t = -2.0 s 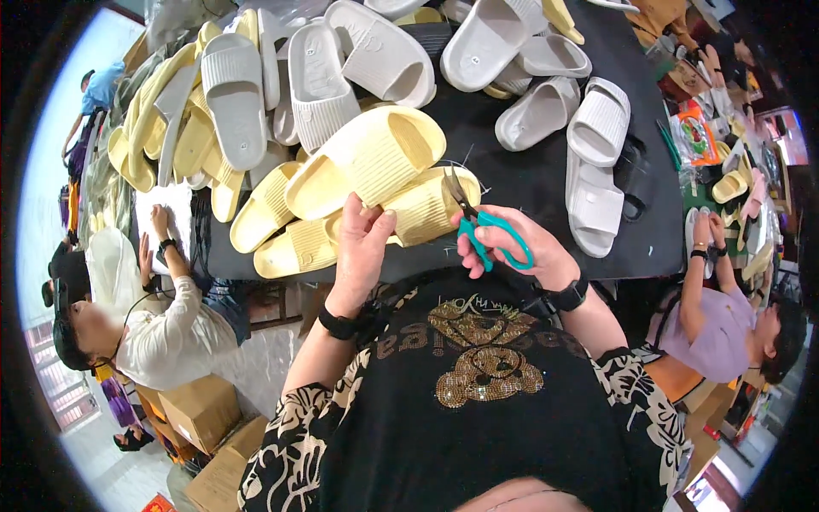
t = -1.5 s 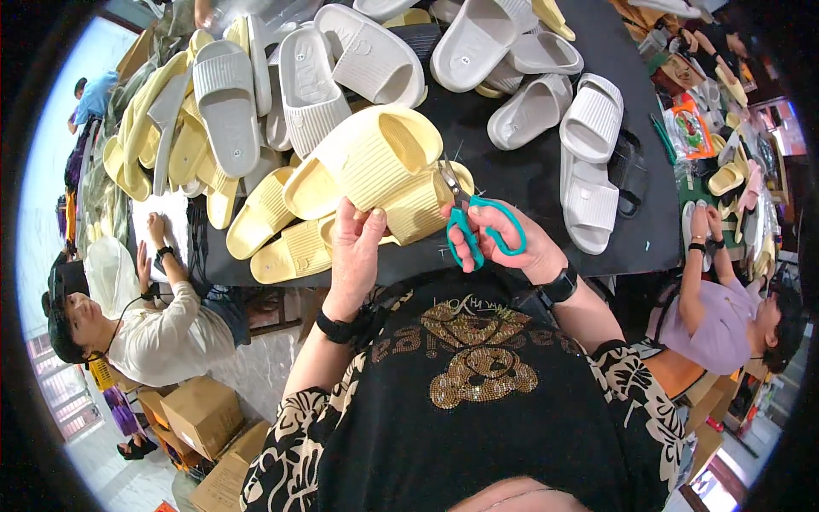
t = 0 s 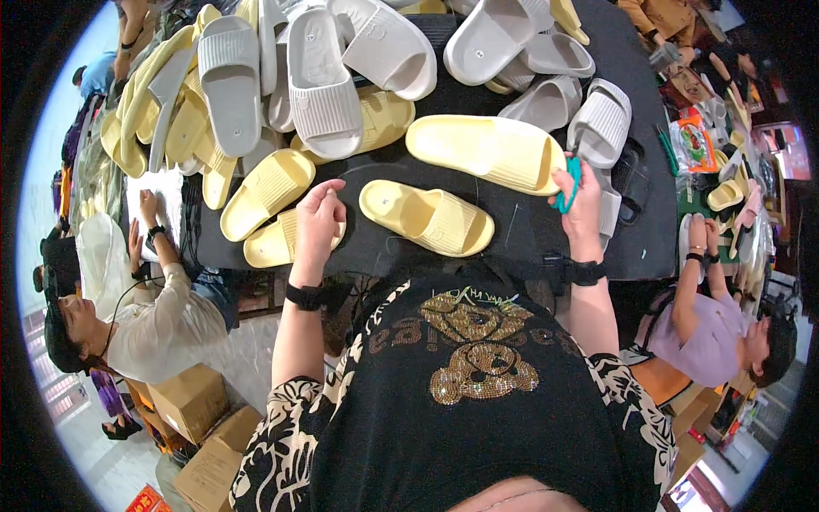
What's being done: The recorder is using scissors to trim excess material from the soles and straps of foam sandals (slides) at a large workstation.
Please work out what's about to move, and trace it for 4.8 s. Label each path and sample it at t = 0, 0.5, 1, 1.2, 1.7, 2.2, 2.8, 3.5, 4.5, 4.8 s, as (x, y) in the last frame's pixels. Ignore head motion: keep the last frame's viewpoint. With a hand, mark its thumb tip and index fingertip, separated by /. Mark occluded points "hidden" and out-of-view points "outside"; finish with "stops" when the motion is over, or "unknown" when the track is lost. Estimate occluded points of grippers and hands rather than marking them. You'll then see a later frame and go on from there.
teal-handled scissors: (571, 177) (595, 181) (592, 181) (612, 180) (585, 180) (540, 182) (541, 191) (515, 191) (463, 192) (461, 189)
yellow foam slide: (486, 152) (515, 147) (499, 164) (514, 162) (510, 182) (482, 199) (438, 174) (433, 164) (274, 150) (295, 149)
yellow foam slide: (426, 218) (426, 218) (434, 210) (436, 193) (428, 200) (414, 219) (384, 231) (381, 227) (380, 106) (399, 112)
left hand: (332, 190)/(344, 188) (368, 256)/(359, 245) (440, 229)/(442, 218) (424, 220)/(442, 207) (396, 191)/(409, 169) (385, 206)/(385, 196) (376, 205)/(379, 187) (370, 201)/(369, 178) (349, 160)/(336, 135) (369, 165)/(359, 142)
right hand: (558, 168)/(563, 156) (582, 174)/(589, 161) (577, 179)/(583, 161) (599, 175)/(603, 155) (573, 182)/(575, 162) (528, 187)/(523, 169) (523, 196)/(535, 158) (504, 197)/(509, 164) (449, 201)/(449, 159) (450, 197)/(450, 163)

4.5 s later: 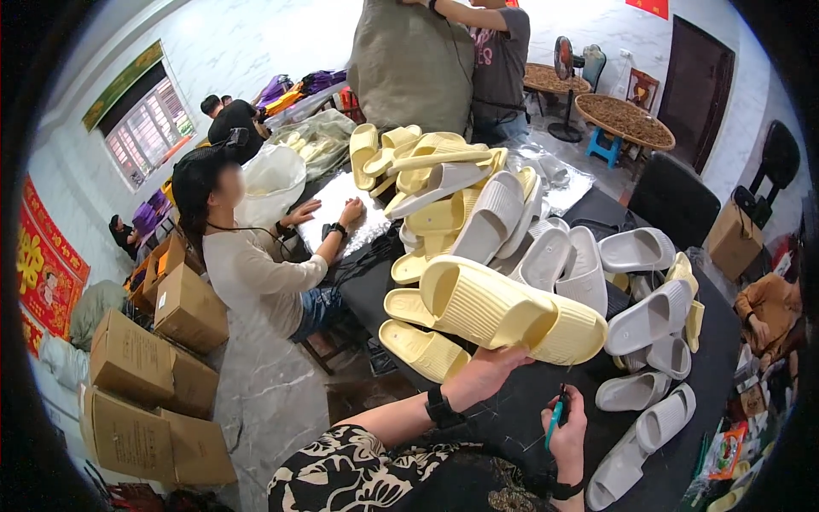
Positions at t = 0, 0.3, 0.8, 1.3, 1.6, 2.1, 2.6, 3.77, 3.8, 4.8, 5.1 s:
teal-handled scissors: (557, 412) (557, 410) (580, 413) (574, 424) (586, 447) (604, 471) (617, 475) (639, 431) (639, 432) (544, 409) (547, 404)
yellow foam slide: (489, 302) (497, 312) (496, 313) (564, 337) (613, 364) (672, 400) (672, 425) (686, 400) (688, 401) (639, 387) (639, 387)
yellow foam slide: (561, 332) (565, 342) (557, 355) (569, 388) (589, 417) (624, 440) (629, 449) (667, 448) (668, 449) (611, 440) (611, 440)
light grey foam slide: (582, 273) (582, 273) (582, 273) (582, 273) (582, 273) (582, 273) (582, 273) (582, 335) (581, 338) (577, 347) (577, 347)
light grey foam slide: (543, 262) (543, 262) (543, 262) (543, 262) (543, 262) (543, 262) (543, 262) (538, 384) stops
left hand: (522, 347)/(525, 327) (527, 359)/(530, 340) (527, 361)/(527, 345) (553, 389)/(559, 365) (580, 411)/(591, 384) (629, 426)/(635, 404) (629, 418)/(637, 398) (569, 357)/(565, 362) (566, 361)/(563, 366) (532, 372)/(532, 372) (531, 372)/(532, 373)
right hand: (546, 412)/(564, 388) (548, 410)/(563, 390) (569, 404)/(587, 387) (579, 405)/(581, 400) (602, 435)/(598, 429) (618, 467)/(615, 458) (621, 467)/(630, 466) (632, 426)/(644, 414) (634, 427)/(646, 415) (535, 412)/(535, 401) (538, 403)/(536, 393)

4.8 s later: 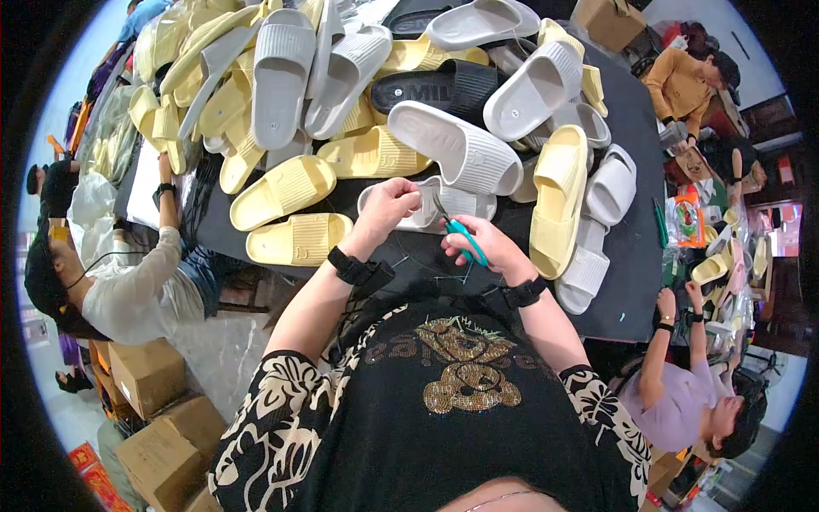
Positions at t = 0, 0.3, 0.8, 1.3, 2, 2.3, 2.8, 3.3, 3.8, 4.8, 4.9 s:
teal-handled scissors: (457, 230) (456, 224) (483, 218) (505, 192) (505, 227) (501, 258) (493, 259) (504, 234) (593, 282) (600, 271) (620, 270)
light grey foam slide: (456, 147) (456, 147) (456, 147) (456, 147) (457, 147) (462, 137) (465, 145) (469, 169) (556, 171) (569, 208) (581, 211)
light grey foam slide: (431, 206) (431, 206) (431, 206) (431, 206) (431, 206) (445, 209) (443, 220) (439, 233) (488, 191) (498, 201) (485, 199)
left hand: (419, 196)/(419, 196) (418, 197)/(420, 197) (394, 192)/(396, 195) (347, 232)/(351, 232) (459, 186)/(461, 181) (447, 172)/(456, 171) (436, 180)/(446, 182) (442, 202)/(446, 200) (511, 202)/(506, 195) (513, 235)/(528, 207) (479, 237)/(497, 222)
right hand: (447, 239)/(442, 225) (444, 227)/(437, 216) (468, 220)/(471, 206) (492, 188)/(511, 173) (486, 225)/(511, 208) (486, 262)/(509, 236) (485, 263)/(499, 245) (492, 235)/(509, 217) (584, 274)/(600, 267) (590, 265)/(606, 254) (608, 266)/(625, 254)

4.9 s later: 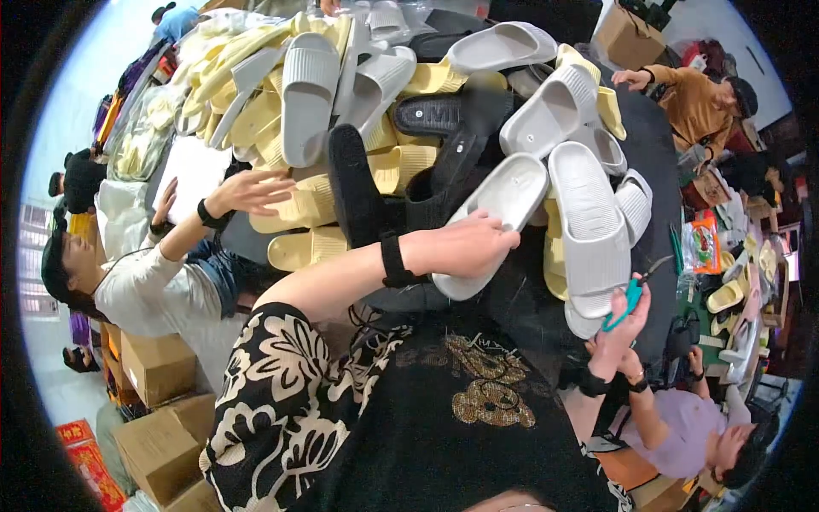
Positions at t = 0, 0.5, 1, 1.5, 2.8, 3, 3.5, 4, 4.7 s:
teal-handled scissors: (631, 294) (626, 307) (575, 292) (624, 318) (495, 276) (486, 277) (485, 269) (491, 259) (486, 257)
light grey foam slide: (591, 234) (553, 293) (519, 282) (563, 289) (604, 281) stops
light grey foam slide: (493, 220) (463, 239) (458, 242) (506, 227) (622, 221) stops
black foam slide: (444, 175) (444, 175) (444, 175) (453, 177) (490, 246) (490, 246) (490, 246) (480, 254) (475, 247)
left hand: (489, 258)/(508, 244) (464, 280)/(477, 276) (446, 252)/(446, 232) (433, 226)/(437, 213) (444, 225)/(451, 211) (450, 220)/(450, 214) (453, 223)/(452, 218) (428, 233)/(436, 232) (341, 280)/(342, 279)
right hand: (618, 291)/(637, 279) (615, 314)/(625, 287) (563, 302)/(571, 277) (614, 316)/(619, 300) (493, 277)/(483, 267) (489, 272)/(474, 269) (485, 259)/(473, 263) (477, 262)/(500, 244) (475, 263)/(492, 243)

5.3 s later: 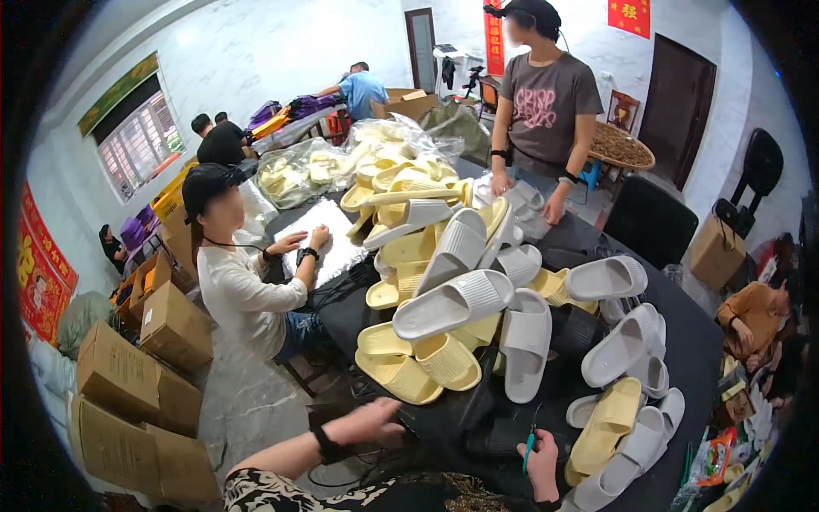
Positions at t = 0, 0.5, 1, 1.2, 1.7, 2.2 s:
teal-handled scissors: (530, 442) (558, 447) (548, 452) (533, 467) (544, 479) (533, 471)
black foam slide: (435, 420) (471, 395) (448, 395) (437, 385) (454, 381) (487, 378)
black foam slide: (503, 433) (524, 435) (549, 420) (541, 430) (528, 430) (528, 430)
left hand: (400, 429)/(401, 403) (458, 440)/(452, 405) (405, 402)/(417, 383) (387, 381)/(403, 367) (393, 365)/(410, 357) (430, 371)/(448, 365)
right hand: (519, 448)/(536, 434) (549, 444)/(561, 433) (545, 460)/(552, 437) (536, 474)/(536, 453) (535, 476)/(558, 470) (514, 474)/(549, 463)

